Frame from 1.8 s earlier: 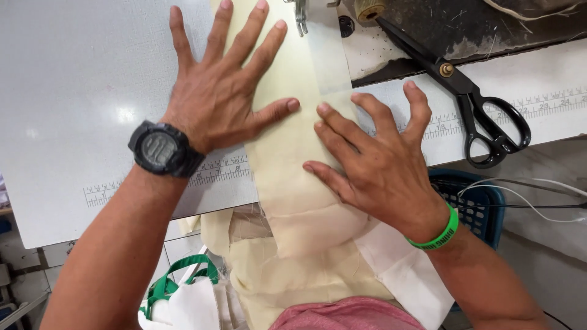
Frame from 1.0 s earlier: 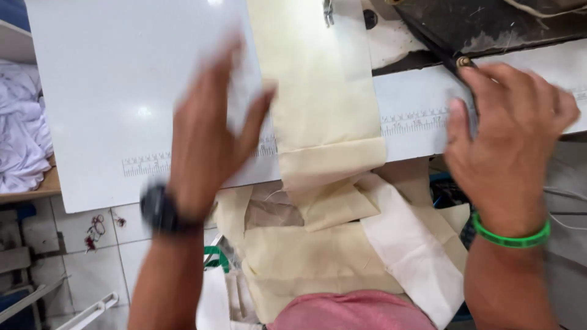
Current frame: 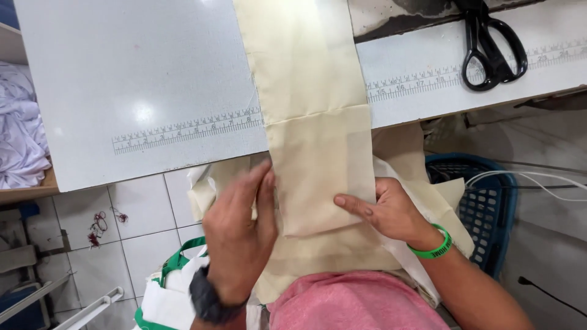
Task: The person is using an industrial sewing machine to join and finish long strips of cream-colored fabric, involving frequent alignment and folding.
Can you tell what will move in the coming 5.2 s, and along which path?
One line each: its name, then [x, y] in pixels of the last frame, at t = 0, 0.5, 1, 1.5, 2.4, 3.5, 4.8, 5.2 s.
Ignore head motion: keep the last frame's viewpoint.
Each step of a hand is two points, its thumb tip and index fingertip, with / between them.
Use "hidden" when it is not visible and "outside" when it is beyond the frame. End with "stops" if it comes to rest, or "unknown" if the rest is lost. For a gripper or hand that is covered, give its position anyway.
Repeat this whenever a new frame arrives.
long cream fabric strip: [312, 115] [311, 104] [306, 93] [301, 90] [298, 63] [295, 48] [304, 96] [308, 92]
left hand: [279, 180]/[272, 162] [339, 138]/[327, 77] [320, 146]/[327, 109] [320, 154]/[328, 116] [312, 162]/[323, 108] [283, 77]/[301, 21] [290, 200]/[276, 201] [317, 39]/outside
right hand: [338, 198]/[333, 189] [340, 198]/[348, 208] [336, 193]/[327, 187] [344, 147]/[343, 127] [334, 144]/[338, 124] [308, 60]/[320, 31] [334, 188]/[333, 180] [333, 197]/[329, 189]

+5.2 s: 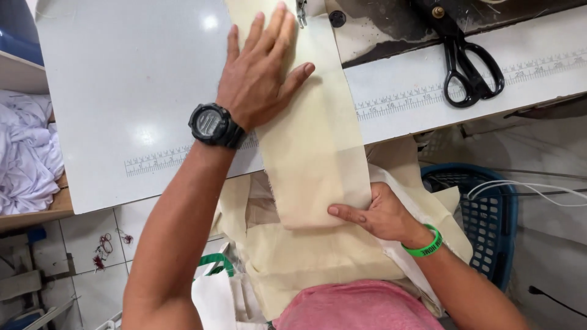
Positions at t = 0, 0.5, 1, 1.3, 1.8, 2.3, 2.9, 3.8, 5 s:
long cream fabric strip: [305, 115] [308, 118] [302, 106] [298, 97] [297, 94] [293, 97] [307, 108] [296, 94] [296, 102]
left hand: [311, 68]/[291, 17] [315, 73]/[296, 23] [317, 80]/[296, 25] [318, 80]/[295, 26] [318, 74]/[295, 20] [312, 48]/[286, 0] [279, 64]/[268, 31] [285, 87]/[280, 45] [307, 143]/[280, 83]
right hand: [332, 212]/[329, 204] [349, 225]/[339, 201] [359, 197]/[370, 176] [325, 132]/[327, 132] [315, 130]/[326, 126] [309, 108]/[322, 104] [348, 199]/[350, 175] [324, 149]/[331, 146] [325, 200]/[326, 126]

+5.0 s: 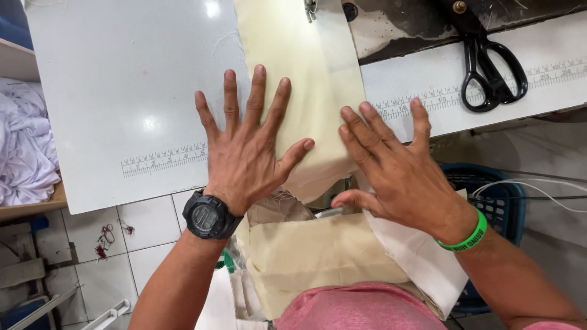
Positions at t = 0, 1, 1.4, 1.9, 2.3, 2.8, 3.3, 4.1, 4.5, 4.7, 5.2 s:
long cream fabric strip: [303, 99] [306, 88] [303, 73] [305, 79] [303, 82] [314, 92] [306, 96] [309, 96] [309, 105] [309, 112] [307, 106]
left hand: [313, 143]/[286, 78] [323, 116]/[306, 53] [327, 114]/[309, 48] [321, 84]/[302, 20] [313, 45]/outside [297, 36]/outside [334, 155]/[328, 100] [321, 142]/[323, 104] [277, 129]/[277, 92] [300, 160]/[293, 112] [299, 153]/[294, 110]
right hand: [331, 203]/[335, 126] [326, 214]/[331, 144] [324, 203]/[331, 143] [320, 163]/[326, 114] [310, 130]/[321, 79] [351, 115]/[359, 55] [341, 150]/[350, 142] [337, 146]/[341, 138] [340, 145]/[339, 126] [340, 159]/[329, 121] [335, 169]/[336, 132]

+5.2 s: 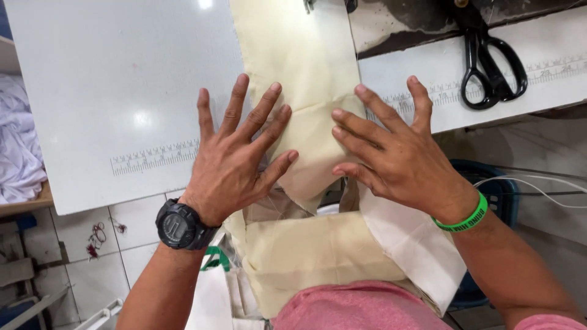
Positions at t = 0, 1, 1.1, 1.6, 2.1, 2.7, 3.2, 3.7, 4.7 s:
long cream fabric strip: [305, 103] [298, 65] [297, 68] [298, 73] [304, 88] [306, 100] [306, 76] [304, 79] [316, 90]
left hand: [296, 151]/[292, 107] [299, 138]/[308, 90] [296, 129]/[307, 83] [284, 78]/[299, 41] [271, 34]/outside [306, 129]/[287, 62] [307, 127]/[292, 62] [306, 112]/[289, 46] [290, 54]/outside
right hand: [334, 168]/[334, 130] [325, 161]/[337, 122] [323, 154]/[335, 115] [316, 109]/[325, 71] [316, 85]/[323, 29] [333, 148]/[336, 140] [328, 141]/[337, 133] [322, 121]/[343, 118] [347, 99]/[348, 75]

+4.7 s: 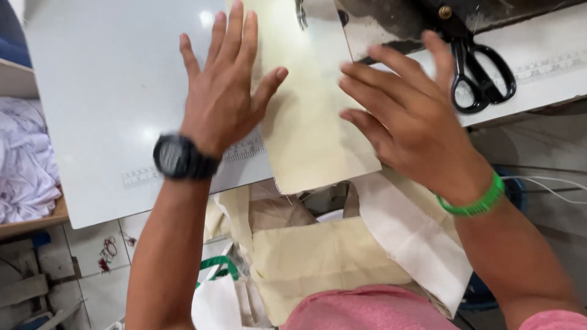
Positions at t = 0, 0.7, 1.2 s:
long cream fabric strip: [310, 99] [299, 92] [292, 73]
left hand: [285, 67]/[257, 12] [312, 136]/[279, 76] [296, 92]/[265, 34]
right hand: [339, 106]/[339, 84] [324, 149]/[339, 145] [311, 109]/[326, 104]

